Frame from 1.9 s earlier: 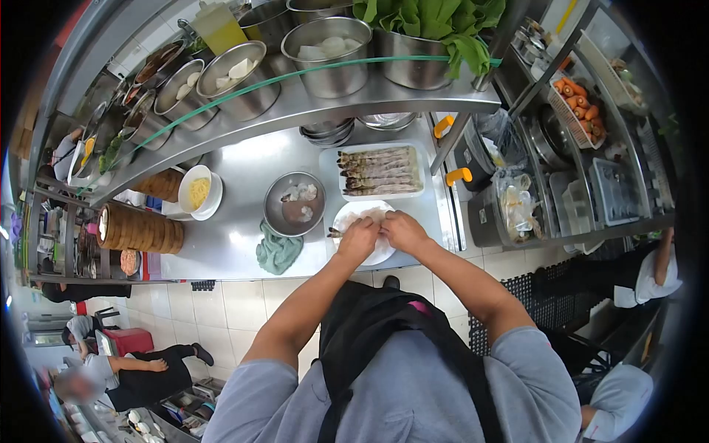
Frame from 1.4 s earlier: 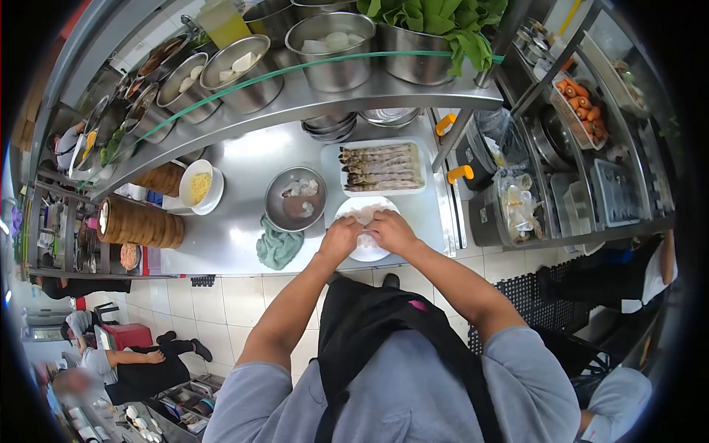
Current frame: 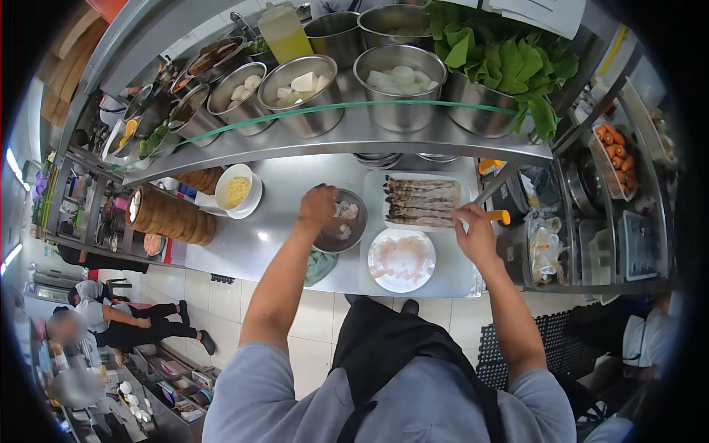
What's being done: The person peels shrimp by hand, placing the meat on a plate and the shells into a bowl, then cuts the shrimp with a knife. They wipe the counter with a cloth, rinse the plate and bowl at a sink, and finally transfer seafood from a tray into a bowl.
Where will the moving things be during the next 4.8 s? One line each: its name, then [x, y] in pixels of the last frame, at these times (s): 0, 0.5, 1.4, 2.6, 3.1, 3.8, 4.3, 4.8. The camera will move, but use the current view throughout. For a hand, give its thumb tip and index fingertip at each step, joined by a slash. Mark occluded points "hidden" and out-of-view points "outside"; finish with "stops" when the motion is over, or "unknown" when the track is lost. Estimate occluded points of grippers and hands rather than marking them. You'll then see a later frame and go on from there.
raw tail-on shrimp: hidden [330, 221] [401, 254] [401, 257] stops
left hand: [329, 199]/[336, 193] [335, 212]/[333, 211] [389, 257]/[390, 250] [393, 257]/[397, 254] [395, 255]/[393, 255] [404, 259]/[403, 256] [400, 259]/[400, 254] [399, 262]/[398, 253]
right hand: [457, 220]/[454, 212] [418, 259]/[415, 255] [412, 259]/[412, 248] [407, 260]/[407, 257] [404, 258]/[404, 256] [411, 258]/[414, 259] [409, 258]/[407, 255] [413, 257]/[412, 251]

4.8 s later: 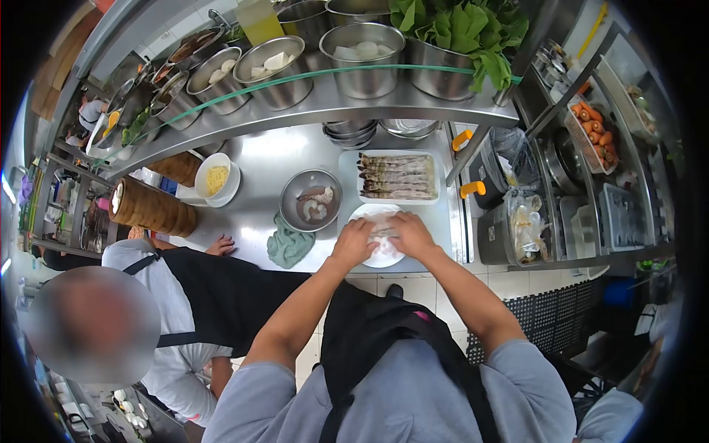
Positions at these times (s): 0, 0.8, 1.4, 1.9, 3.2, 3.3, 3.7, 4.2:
raw tail-on shrimp: [381, 233] [382, 235] [382, 233] [382, 234] [386, 233] [379, 234] [377, 230] [404, 182]
left hand: [376, 235]/[374, 227] [392, 233]/[390, 230] [390, 232]/[388, 230] [389, 233]/[389, 230] [382, 237]/[380, 226] [366, 241]/[366, 232] [357, 233]/[358, 229] [378, 180]/[384, 175]
right hand: [390, 231]/[389, 224] [395, 233]/[398, 229] [399, 231]/[401, 230] [399, 234]/[399, 231] [398, 233]/[397, 228] [394, 238]/[392, 231] [400, 235]/[398, 230] [432, 183]/[427, 177]

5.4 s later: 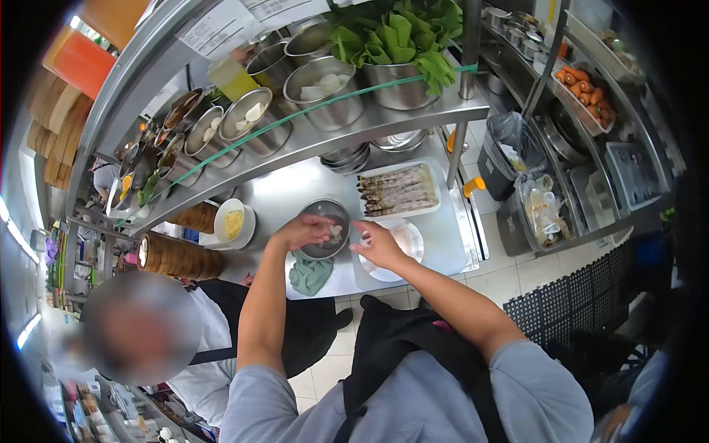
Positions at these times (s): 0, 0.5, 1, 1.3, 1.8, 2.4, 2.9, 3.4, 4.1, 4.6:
raw tail-on shrimp: [333, 230] [393, 244] [390, 238] [380, 237] [375, 232] [391, 251] [391, 247] [387, 250] [396, 250] [393, 251]
left hand: [327, 223]/[334, 222] [379, 249]/[379, 245] [381, 245]/[385, 237] [363, 238]/[370, 234] [362, 238]/[367, 233] [380, 257]/[379, 252] [384, 254]/[385, 251] [382, 255]/[381, 254] [395, 252]/[393, 246] [396, 251]/[394, 249]
right hand: [354, 242]/[354, 224] [409, 244]/[402, 236] [400, 230]/[397, 233] [387, 237]/[385, 234] [384, 229]/[383, 225] [400, 253]/[396, 243] [393, 253]/[391, 248] [391, 254]/[388, 250] [401, 251]/[399, 246] [403, 248]/[401, 245]

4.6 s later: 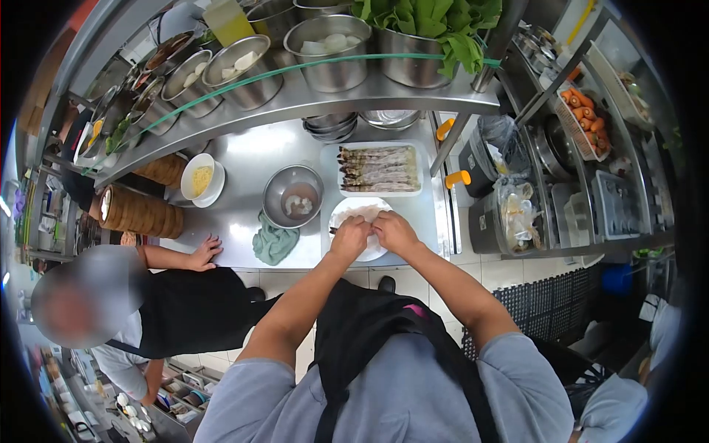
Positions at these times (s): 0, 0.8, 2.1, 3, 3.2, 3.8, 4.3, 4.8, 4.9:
left hand: [369, 231]/[366, 229] [360, 232]/[361, 225] [362, 232]/[362, 228] [351, 233]/[348, 231] [360, 234]/[360, 221] [370, 229]/[368, 227] stops

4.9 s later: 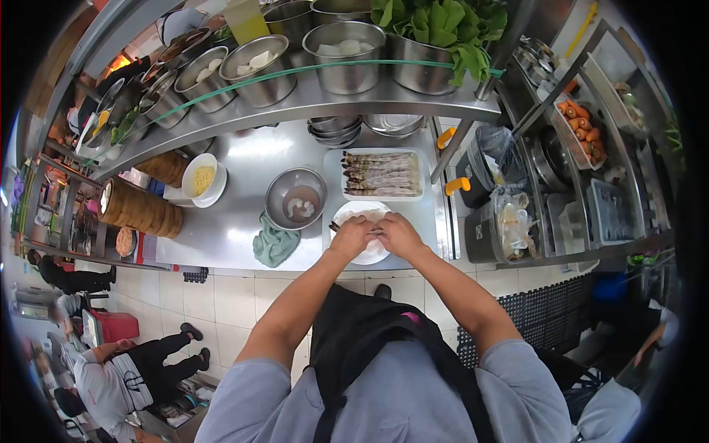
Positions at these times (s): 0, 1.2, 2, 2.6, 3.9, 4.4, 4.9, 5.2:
orange-handled knife: [454, 184] [454, 184] [454, 184] [454, 184] [458, 184] [481, 172] [415, 267] [324, 331]
raw tail-on shrimp: [369, 230] [357, 231] [365, 230] [375, 167] hidden hidden hidden hidden
small peeled shrimp pieces: [300, 207] [300, 207] [300, 207] hidden [299, 209] [354, 237] stops
left hand: [374, 231]/[372, 228] [347, 233]/[347, 229] [345, 229]/[344, 227] [337, 169]/[344, 162] [304, 204]/[302, 202] [352, 230]/[342, 221] [381, 271]/[402, 283] [325, 316]/[342, 318]
right hand: [380, 230]/[380, 228] [369, 232]/[368, 228] [386, 232]/[385, 228] [417, 172]/[413, 162] [450, 180]/[452, 175] [478, 167]/[479, 160] [426, 290]/[414, 284] [351, 353]/[333, 359]

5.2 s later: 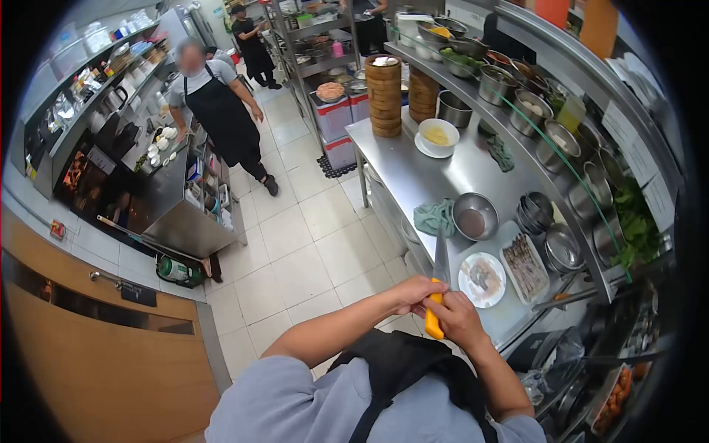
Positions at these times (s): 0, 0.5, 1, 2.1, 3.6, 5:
orange-handled knife: [438, 284] [414, 281] [422, 299] [437, 311] [444, 317] [442, 314]
left hand: [447, 278]/[445, 293] [414, 286]/[405, 294] [419, 297]/[416, 310] [433, 310]/[425, 323] [440, 317]/[429, 328] [438, 313]/[429, 325]
right hand: [435, 311]/[428, 299] [471, 268]/[472, 262] [476, 276]/[474, 268] [479, 278]/[478, 268] [480, 279]/[479, 267] [486, 284]/[486, 275]

